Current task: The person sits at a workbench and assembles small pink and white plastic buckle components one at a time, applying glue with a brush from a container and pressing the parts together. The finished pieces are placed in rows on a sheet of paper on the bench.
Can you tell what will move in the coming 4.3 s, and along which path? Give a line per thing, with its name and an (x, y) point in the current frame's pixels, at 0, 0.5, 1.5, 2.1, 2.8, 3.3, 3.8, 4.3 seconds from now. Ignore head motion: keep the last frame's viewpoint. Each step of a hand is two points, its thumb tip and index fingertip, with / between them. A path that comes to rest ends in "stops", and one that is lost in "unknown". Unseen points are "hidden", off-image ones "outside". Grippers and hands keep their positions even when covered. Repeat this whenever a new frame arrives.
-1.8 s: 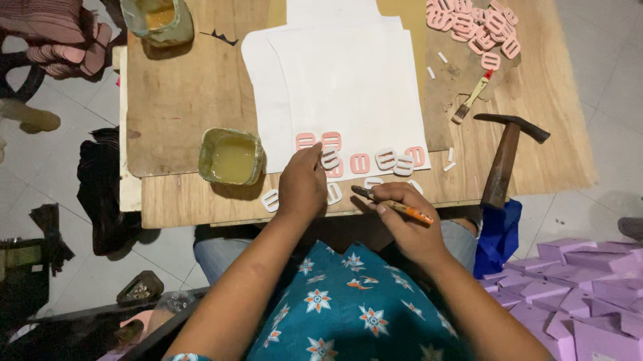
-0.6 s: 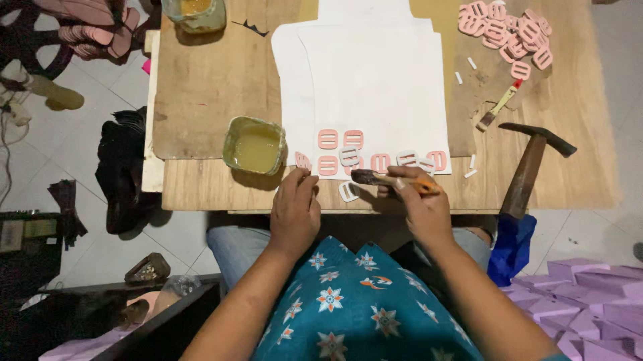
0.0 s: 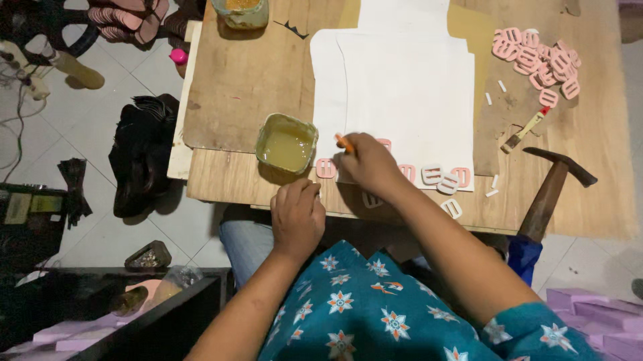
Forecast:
orange-handled glue brush: (345, 143) (347, 177) (326, 103) (314, 105) stops
pink and white buckle: (325, 168) (330, 180) (300, 217) (338, 215) (432, 152) (411, 149) stops
left hand: (317, 200)/(317, 185) (322, 200)/(321, 187) (291, 221)/(292, 205) (329, 211)/(329, 216) (381, 197)/(373, 200) (382, 204)/(367, 204) stops
right hand: (336, 156)/(342, 145) (343, 188)/(347, 173) (328, 82)/(334, 89) (353, 219)/(348, 206) (444, 149)/(442, 144) (423, 140)/(429, 132) stops

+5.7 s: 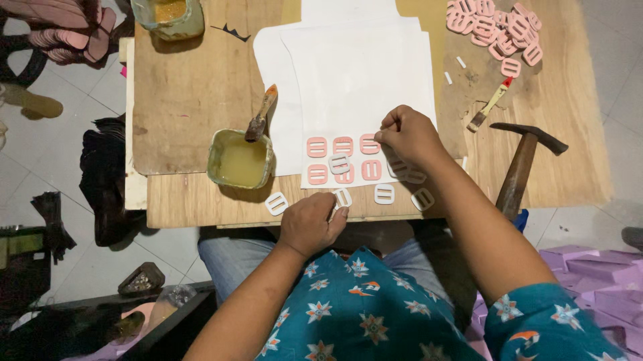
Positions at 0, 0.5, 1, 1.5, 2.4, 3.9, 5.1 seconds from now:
pink and white buckle: (397, 168) (397, 168) (397, 168) (402, 174) (414, 142) (398, 140) (397, 140)
left hand: (345, 210)/(333, 208) (345, 209)/(333, 207) (345, 209)/(334, 205) (346, 209)/(335, 195) stops
right hand: (377, 136)/(388, 129) (375, 137)/(386, 131) (401, 154)/(407, 147) (409, 181)/(417, 169) (426, 146)/(431, 134) (409, 137)/(421, 123) (404, 138)/(411, 134)

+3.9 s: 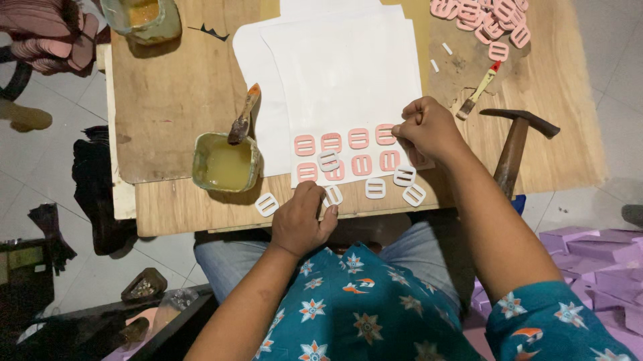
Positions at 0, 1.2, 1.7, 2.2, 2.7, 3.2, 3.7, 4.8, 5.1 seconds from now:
pink and white buckle: (375, 188) (375, 188) (374, 188) (394, 164) (414, 127) stops
right hand: (396, 129)/(408, 114) (391, 131)/(398, 126) (376, 195)/(382, 179) (406, 169)/(405, 159) (425, 129)/(441, 116) (424, 131)/(439, 119) (425, 133)/(437, 121) (422, 133)/(435, 126) (422, 132)/(430, 129)

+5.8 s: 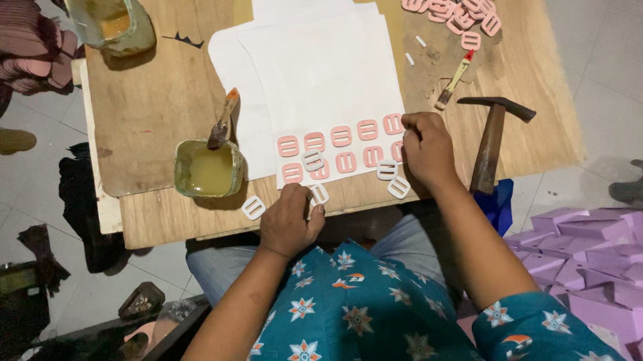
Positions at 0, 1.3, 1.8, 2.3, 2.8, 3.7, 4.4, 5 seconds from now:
pink and white buckle: (399, 187) (399, 187) (399, 187) (397, 188) (378, 161) (311, 191) (308, 194) (307, 211)
right hand: (411, 133)/(408, 121) (424, 161)/(433, 153) (424, 162)/(434, 155) (393, 184)/(404, 165) (382, 170)/(388, 160) (327, 193)/(324, 159) (315, 171)/(305, 153) (311, 229)/(312, 220)

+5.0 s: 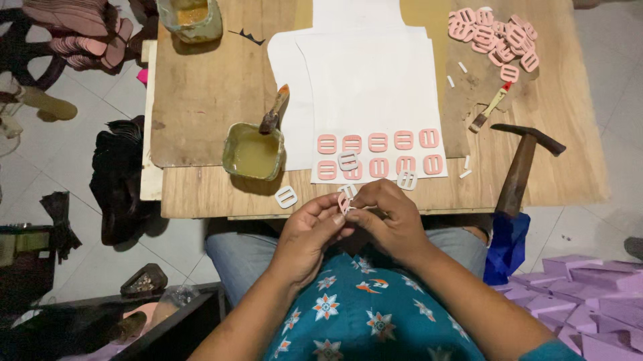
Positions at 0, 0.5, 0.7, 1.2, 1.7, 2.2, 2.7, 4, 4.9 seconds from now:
orange-handled glue brush: (274, 109) (274, 109) (274, 109) (274, 109) (274, 109) (277, 92) (258, 132) (308, 197) (319, 196)
pink and white buckle: (345, 203) (300, 202) (281, 203) (270, 204) (249, 207) (243, 217) (237, 213) (261, 205) (261, 201)
left hand: (337, 215)/(343, 200) (281, 214)/(296, 197) (265, 212)/(280, 194) (249, 210)/(268, 198) (224, 212)/(241, 196) (217, 223)/(231, 211) (212, 221)/(221, 216) (234, 210)/(242, 203) (233, 206)/(244, 200)
right hand: (352, 216)/(355, 207) (320, 206)/(314, 184) (288, 212)/(282, 192) (278, 232)/(262, 215) (260, 210)/(255, 195) (260, 102)/(268, 114) (248, 152)/(245, 138) (273, 212)/(267, 200) (288, 214)/(286, 198)

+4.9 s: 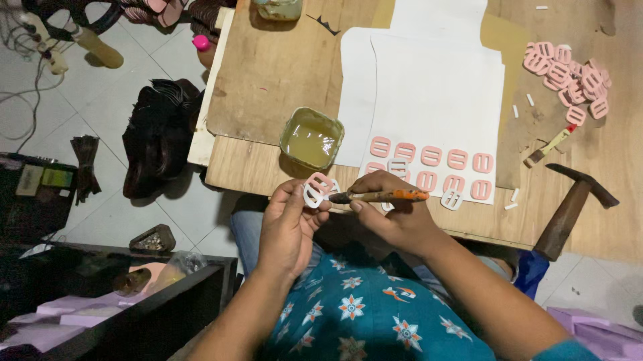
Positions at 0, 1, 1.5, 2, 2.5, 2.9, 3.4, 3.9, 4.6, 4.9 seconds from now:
orange-handled glue brush: (379, 197) (381, 187) (367, 189) (347, 102) (342, 109) (332, 101) (335, 98) (329, 95) stops
pink and white buckle: (316, 190) (325, 195) (316, 191) (308, 210) (318, 202) (324, 202) (328, 201) (320, 206) (334, 189) (361, 193)
left hand: (297, 188)/(307, 184) (308, 193)/(315, 188) (299, 190)/(305, 188) (291, 208)/(299, 206) (302, 203)/(310, 198) (308, 204)/(316, 199) (312, 204)/(319, 199) (304, 207)/(313, 203) (316, 193)/(326, 182) (342, 198)/(353, 193)
right hand: (356, 208)/(356, 192) (357, 191)/(357, 178) (351, 200)/(352, 191) (343, 99)/(343, 104) (353, 109)/(352, 114) (348, 102)/(346, 105) (349, 99)/(353, 112) (338, 90)/(342, 100) (356, 219)/(357, 189) (378, 212)/(381, 200)

